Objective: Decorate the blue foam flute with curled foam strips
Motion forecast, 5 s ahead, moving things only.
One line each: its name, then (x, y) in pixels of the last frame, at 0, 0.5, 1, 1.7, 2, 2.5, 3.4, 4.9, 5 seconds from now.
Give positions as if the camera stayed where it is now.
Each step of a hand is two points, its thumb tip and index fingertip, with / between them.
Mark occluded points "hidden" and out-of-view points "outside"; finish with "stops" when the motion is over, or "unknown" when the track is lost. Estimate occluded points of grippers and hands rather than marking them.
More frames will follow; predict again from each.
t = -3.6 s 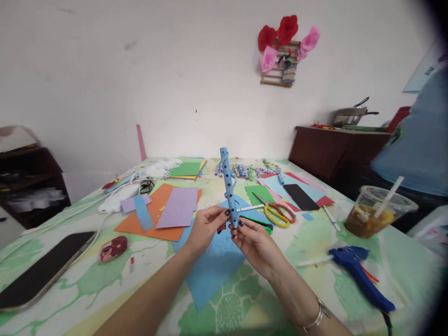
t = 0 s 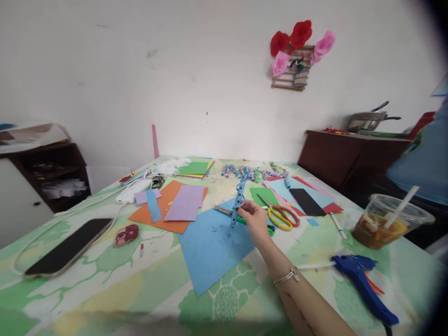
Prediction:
blue polka-dot foam flute: (238, 201) (239, 202) (240, 201) (230, 187) (233, 186) (234, 187) (229, 185) (233, 185) (236, 187)
right hand: (237, 209)/(238, 204) (238, 208)/(240, 203) (240, 205)/(242, 202) (232, 211)/(232, 209) (227, 215)/(229, 214) (225, 218)/(225, 218) (225, 218)/(222, 213) (232, 213)/(232, 202) (230, 214)/(232, 203)

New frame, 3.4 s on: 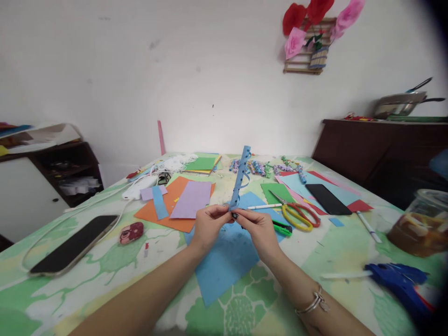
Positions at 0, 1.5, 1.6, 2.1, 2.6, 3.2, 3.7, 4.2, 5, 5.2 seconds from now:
blue polka-dot foam flute: (239, 179) (245, 180) (248, 181) (248, 181) (245, 181) (246, 182) (245, 184) (241, 185) (244, 184) (240, 181)
left hand: (236, 213)/(233, 211) (240, 215)/(239, 210) (240, 214)/(239, 211) (242, 217)/(241, 209) (244, 219)/(239, 218) (242, 215)/(240, 214) (236, 213)/(239, 212) (235, 216)/(237, 213) stops
right hand: (236, 217)/(232, 211) (243, 211)/(243, 199) (241, 212)/(242, 200) (241, 211)/(244, 199) (241, 213)/(240, 201) (241, 210)/(244, 199) (241, 211)/(243, 203) (240, 213)/(241, 207) (244, 217)/(240, 203) (244, 215)/(240, 201)

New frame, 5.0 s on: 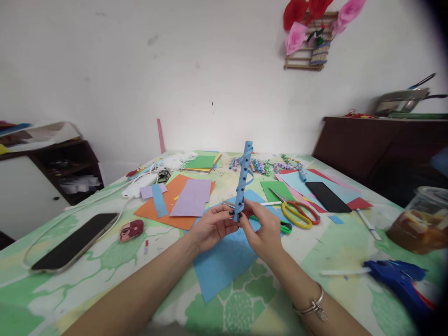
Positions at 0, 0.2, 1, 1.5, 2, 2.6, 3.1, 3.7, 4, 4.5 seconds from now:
blue polka-dot foam flute: (243, 181) (240, 178) (210, 175) (197, 184) (174, 186) stops
large purple sheet: (192, 198) (192, 198) (192, 198) (192, 198) (192, 198) (192, 198) (192, 198) (190, 197) (185, 192) (147, 152)
green utility knife: (285, 227) (285, 227) (285, 227) (285, 227) (262, 220) (265, 221) (250, 212) (259, 208) (271, 217) (271, 217)
left hand: (235, 213)/(234, 212) (235, 214)/(235, 210) (209, 199)/(207, 197) (194, 196)/(192, 195) (216, 203)/(219, 199) (223, 220)/(230, 222) (179, 199)/(172, 195) (186, 202)/(178, 201) (173, 194)/(170, 194) (149, 175)/(142, 176)
right hand: (243, 215)/(239, 201) (243, 212)/(239, 199) (256, 197)/(260, 204) (265, 196)/(266, 199) (243, 211)/(245, 215) (233, 214)/(227, 221) (261, 220)/(258, 209) (265, 215)/(266, 210) (243, 218)/(240, 206) (223, 231)/(219, 223)

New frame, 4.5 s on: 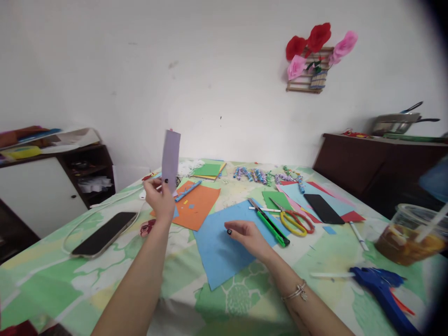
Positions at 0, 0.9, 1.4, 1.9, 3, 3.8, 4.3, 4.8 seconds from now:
large purple sheet: (170, 163) (225, 203) (219, 238) (215, 243) (217, 228) (228, 235) (229, 232) (235, 233)
small purple piece: (161, 195) (161, 195) (161, 195) (161, 195) hidden (190, 220) stops
left hand: (168, 182)/(163, 183) (215, 207)/(201, 197) (212, 258)/(214, 262) (209, 255)/(208, 261) unknown
right hand: (229, 231)/(225, 226) (251, 217)/(245, 214) (235, 253)/(232, 255) (241, 249)/(239, 251) (247, 233)/(244, 238) (254, 244)/(250, 248) (251, 242)/(247, 243) (244, 239)/(249, 240)

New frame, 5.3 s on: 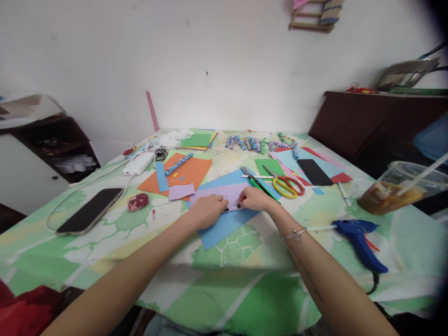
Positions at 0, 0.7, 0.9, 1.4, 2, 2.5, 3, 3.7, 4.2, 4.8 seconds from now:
blue hot glue gun: (359, 240) (359, 240) (359, 240) (359, 240) (359, 240) (359, 240) (359, 240) (357, 236) (379, 232) (360, 225)
left hand: (226, 208)/(223, 211) (220, 208)/(219, 208) (206, 209)/(209, 210) (190, 213)/(206, 211) (195, 217)/(218, 216) (205, 220)/(216, 217) (188, 223)/(197, 218) (201, 222)/(210, 225) (208, 220)/(216, 226) (231, 205)/(237, 199)
right hand: (238, 205)/(241, 205) (240, 206)/(241, 208) (240, 205)/(241, 208) (240, 206)/(241, 206) (245, 222)/(235, 209) (210, 239)/(220, 212) (225, 230)/(237, 209) (352, 243)/(358, 244) (373, 233)/(374, 230) (270, 195)/(266, 187)

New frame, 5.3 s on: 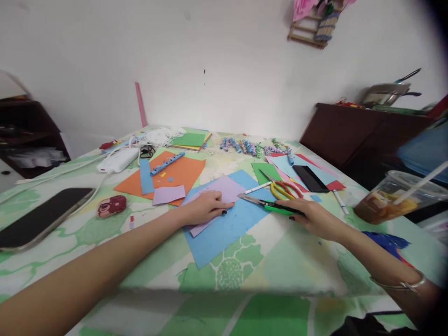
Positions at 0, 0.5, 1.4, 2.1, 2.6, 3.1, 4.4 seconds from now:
green utility knife: (272, 207) (270, 203) (268, 202) (265, 202) (265, 202) (264, 201) (257, 192)
left hand: (224, 210)/(235, 207) (220, 209)/(235, 206) (217, 209)/(231, 209) (218, 209)/(227, 211) (218, 211)/(226, 211) (215, 218)/(225, 213) (215, 216)/(228, 211)
right hand: (295, 215)/(276, 202) (292, 206)/(275, 197) (293, 199)/(272, 198) (285, 199)/(267, 198) (283, 198)/(267, 198) (282, 197)/(266, 197) (274, 186)/(258, 186)

